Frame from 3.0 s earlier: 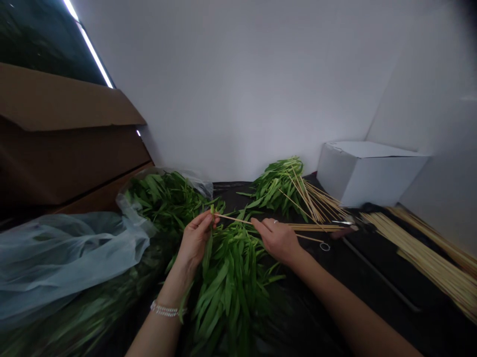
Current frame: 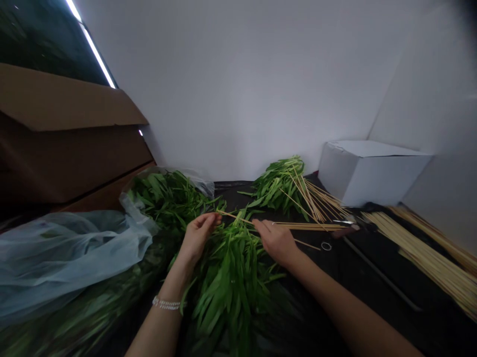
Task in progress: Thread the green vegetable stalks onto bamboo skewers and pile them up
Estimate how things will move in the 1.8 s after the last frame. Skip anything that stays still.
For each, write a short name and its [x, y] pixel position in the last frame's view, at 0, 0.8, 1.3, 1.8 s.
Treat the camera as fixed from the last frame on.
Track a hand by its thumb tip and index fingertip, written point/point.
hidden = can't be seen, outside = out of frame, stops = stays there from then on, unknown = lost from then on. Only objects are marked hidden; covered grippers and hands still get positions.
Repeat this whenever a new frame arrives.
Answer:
left hand: [218, 216]/[220, 216] [218, 237]/[223, 223] [210, 221]/[202, 203] [210, 220]/[203, 204]

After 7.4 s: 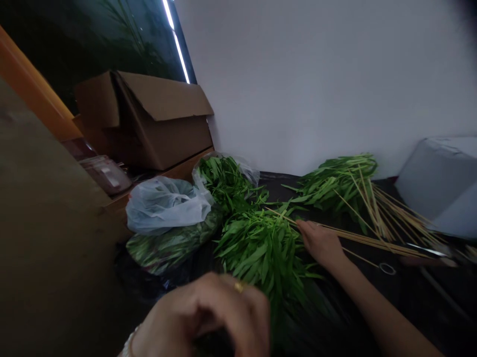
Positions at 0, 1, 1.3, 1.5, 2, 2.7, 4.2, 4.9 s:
bamboo skewer: [319, 236] [317, 230] [318, 229] [321, 228] [320, 229] [313, 227] stops
leafy green vegetable stalk: hidden hidden hidden [262, 213] [247, 212] [257, 216] stops
right hand: [303, 229]/[297, 226] [306, 226]/[299, 219] [307, 225]/[300, 219] [308, 223]/[302, 218] [306, 223]/[300, 217] [303, 225]/[295, 215] stops

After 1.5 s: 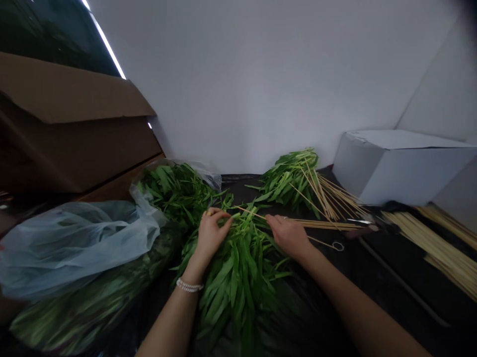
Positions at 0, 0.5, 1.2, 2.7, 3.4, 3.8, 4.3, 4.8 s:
bamboo skewer: [285, 226] [284, 228] [277, 229] [278, 231] stops
leafy green vegetable stalk: [244, 230] [244, 232] [239, 235] stops
leafy green vegetable stalk: [226, 224] [207, 229] [220, 230] [221, 230] [222, 231] [223, 232] [224, 233] [232, 238]
left hand: [231, 220]/[230, 220] [201, 203]/[203, 204] [223, 211]/[221, 205] [223, 212]/[220, 209] [225, 213]/[223, 212] [226, 214]/[225, 214] [229, 215]/[228, 216] [240, 220]/[239, 220]
right hand: [273, 225]/[267, 220] [271, 225]/[265, 219] [267, 228]/[259, 220] [267, 229]/[258, 221] stops

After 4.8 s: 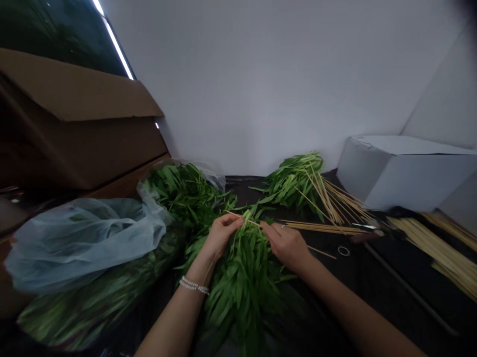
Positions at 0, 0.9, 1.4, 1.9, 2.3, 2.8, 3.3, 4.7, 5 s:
bamboo skewer: [280, 234] [284, 217] [283, 222] [283, 222] [282, 223] [281, 226] [283, 229] stops
leafy green vegetable stalk: [244, 239] [273, 228] [255, 230] [254, 229] [252, 229] [248, 231] [247, 233] hidden hidden
leafy green vegetable stalk: [237, 238] [255, 226] [249, 227] [248, 227] [247, 227] [243, 230] [242, 232] hidden hidden
left hand: [245, 220]/[244, 220] [232, 221]/[234, 220] [227, 230]/[230, 230] [224, 213]/[226, 210] [213, 205]/[213, 207] [222, 207]/[219, 198] [226, 209]/[226, 202] stops
right hand: [270, 232]/[260, 224] [280, 219]/[274, 213] [278, 222]/[271, 214] [277, 223]/[270, 215] [278, 224]/[270, 216] [275, 227]/[266, 218] stops

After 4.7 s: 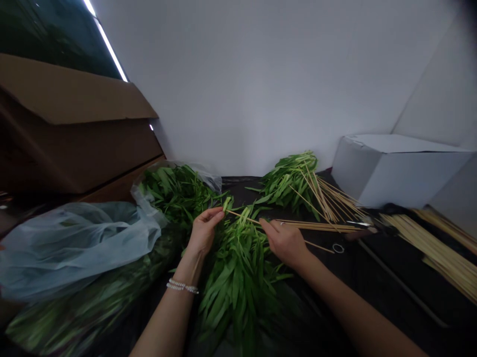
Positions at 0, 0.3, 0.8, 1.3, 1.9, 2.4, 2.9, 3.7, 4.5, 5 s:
bamboo skewer: [279, 231] [278, 231] [279, 233] [278, 232] [288, 215] [290, 215] [288, 217] [278, 226] [278, 231] [278, 231]
leafy green vegetable stalk: [224, 217] [224, 218] [226, 221] [234, 227] [246, 207] [244, 204] [241, 207] hidden hidden hidden
left hand: [225, 214]/[222, 210] [223, 213]/[222, 207] [226, 215]/[225, 213] [235, 220]/[234, 220] [222, 213]/[223, 211] [209, 213]/[210, 215] unknown
right hand: [268, 229]/[260, 221] [268, 230]/[260, 221] [269, 232]/[259, 222] [267, 233]/[256, 224] [284, 214]/[278, 206] [284, 213]/[278, 204] [281, 214]/[275, 206] [272, 226]/[262, 218] [269, 229]/[259, 221] [270, 230]/[259, 221]

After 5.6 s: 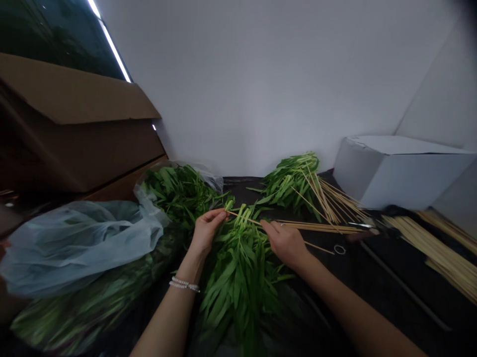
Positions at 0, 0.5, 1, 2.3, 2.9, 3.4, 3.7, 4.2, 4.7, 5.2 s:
bamboo skewer: [280, 232] [280, 233] [280, 233] [293, 183] [339, 185] [319, 182] [321, 189] hidden hidden hidden
leafy green vegetable stalk: [226, 217] [226, 220] [233, 225] [243, 162] [308, 152] [282, 148] hidden hidden hidden hidden
bamboo skewer: hidden hidden hidden hidden hidden hidden hidden [316, 225] [314, 224] [299, 220]
left hand: [227, 213]/[225, 211] [229, 216]/[227, 214] [234, 219]/[232, 218] [233, 220]/[225, 200] [234, 219]/[225, 201] [234, 219]/[226, 202] [234, 219]/[227, 203] [232, 218]/[231, 215] [233, 223]/[231, 223] [237, 228]/[230, 227]
right hand: [271, 231]/[261, 222] [269, 232]/[260, 223] [268, 233]/[259, 224] [307, 200]/[303, 201] [338, 205]/[339, 189] [331, 204]/[325, 186] [325, 204]/[318, 193] [294, 223]/[296, 227] [299, 222]/[298, 224] [285, 217]/[279, 215]

